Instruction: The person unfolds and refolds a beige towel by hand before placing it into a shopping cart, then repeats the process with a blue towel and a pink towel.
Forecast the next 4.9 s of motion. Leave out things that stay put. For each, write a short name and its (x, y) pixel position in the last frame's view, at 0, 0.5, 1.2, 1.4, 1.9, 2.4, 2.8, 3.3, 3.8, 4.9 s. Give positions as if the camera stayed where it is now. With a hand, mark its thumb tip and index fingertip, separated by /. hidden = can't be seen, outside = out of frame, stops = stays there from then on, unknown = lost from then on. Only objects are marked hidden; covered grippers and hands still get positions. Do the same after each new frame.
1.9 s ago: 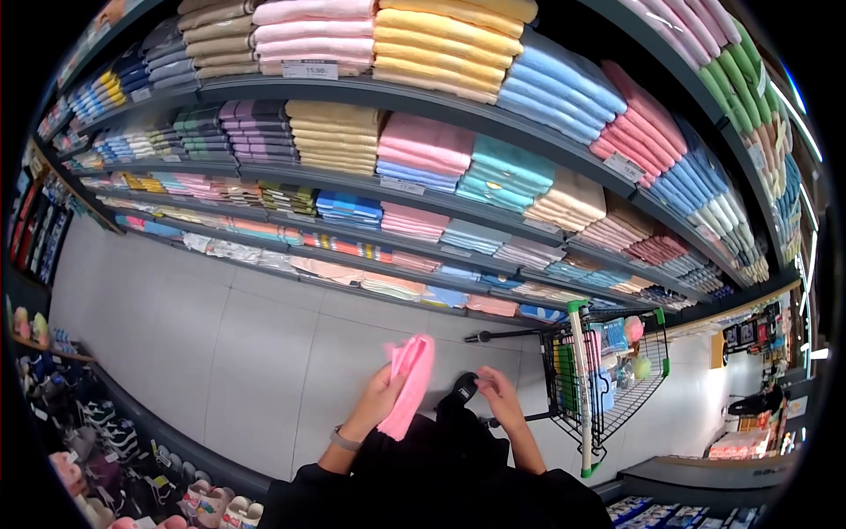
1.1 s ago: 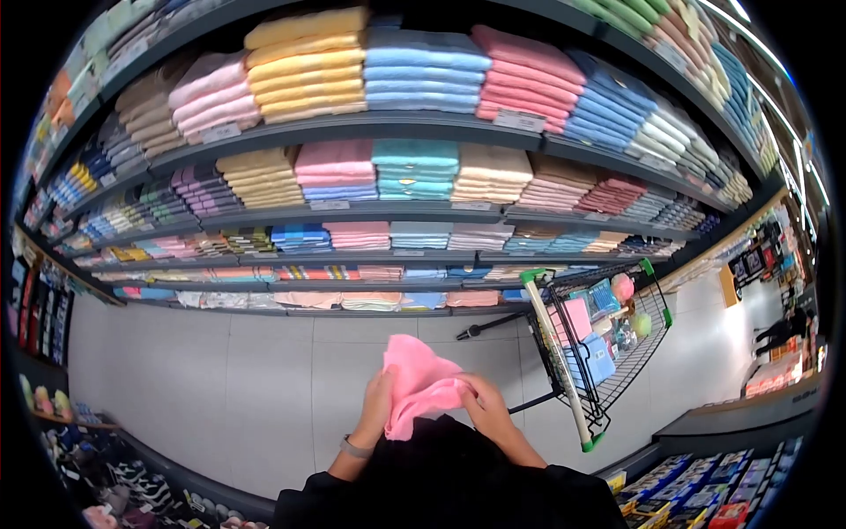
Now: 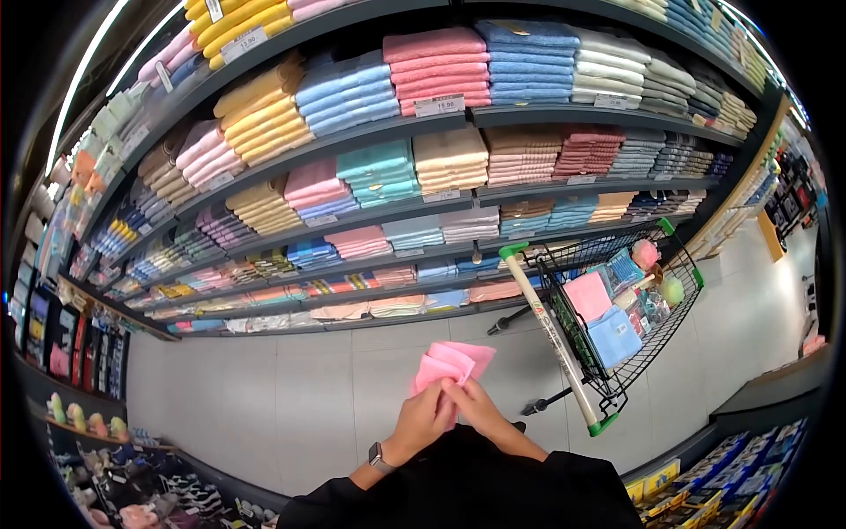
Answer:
pink towel: (449, 369) (407, 402) (386, 401) (389, 395) (377, 385) (372, 394) (344, 421) (289, 426) (255, 402) (222, 280)
left hand: (451, 399)/(450, 380) (391, 402)/(390, 382) (376, 394)/(370, 387) (369, 393)/(366, 388) (369, 393)/(367, 387) (359, 377)/(361, 371) (333, 412)/(334, 393) (292, 435)/(297, 411) (250, 422)/(250, 412) (213, 330)/(201, 332)
right hand: (446, 383)/(438, 381) (403, 395)/(397, 396) (393, 383)/(383, 393) (402, 377)/(392, 383) (392, 375)/(388, 380) (368, 399)/(374, 399) (354, 401)/(355, 399) (271, 402)/(273, 402) (243, 364)/(243, 363) (229, 230)/(230, 237)

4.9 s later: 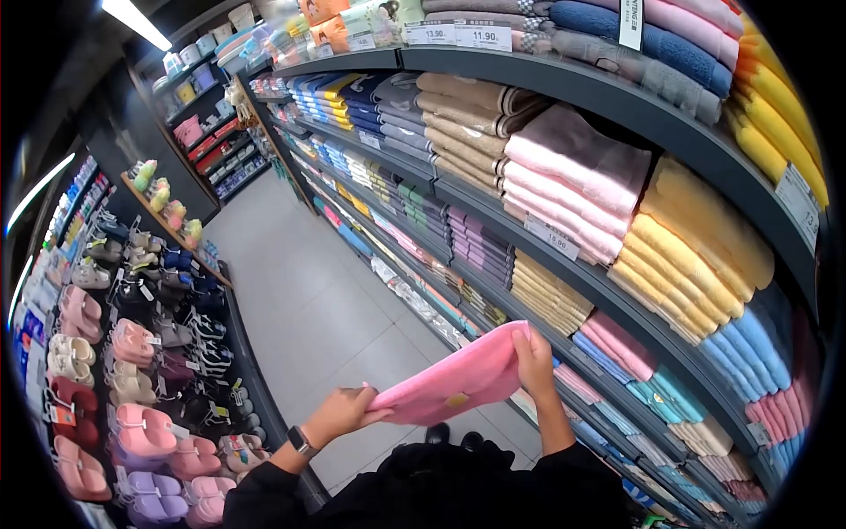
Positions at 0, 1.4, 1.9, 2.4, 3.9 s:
pink towel: (453, 381) (359, 301) (396, 415) outside hidden
left hand: (389, 414)/(370, 399) (332, 292)/(343, 272) (408, 394)/(410, 395) outside/(460, 528) unknown
right hand: (517, 332)/(508, 335) (359, 300)/(356, 291) (408, 419)/(416, 415) outside unknown

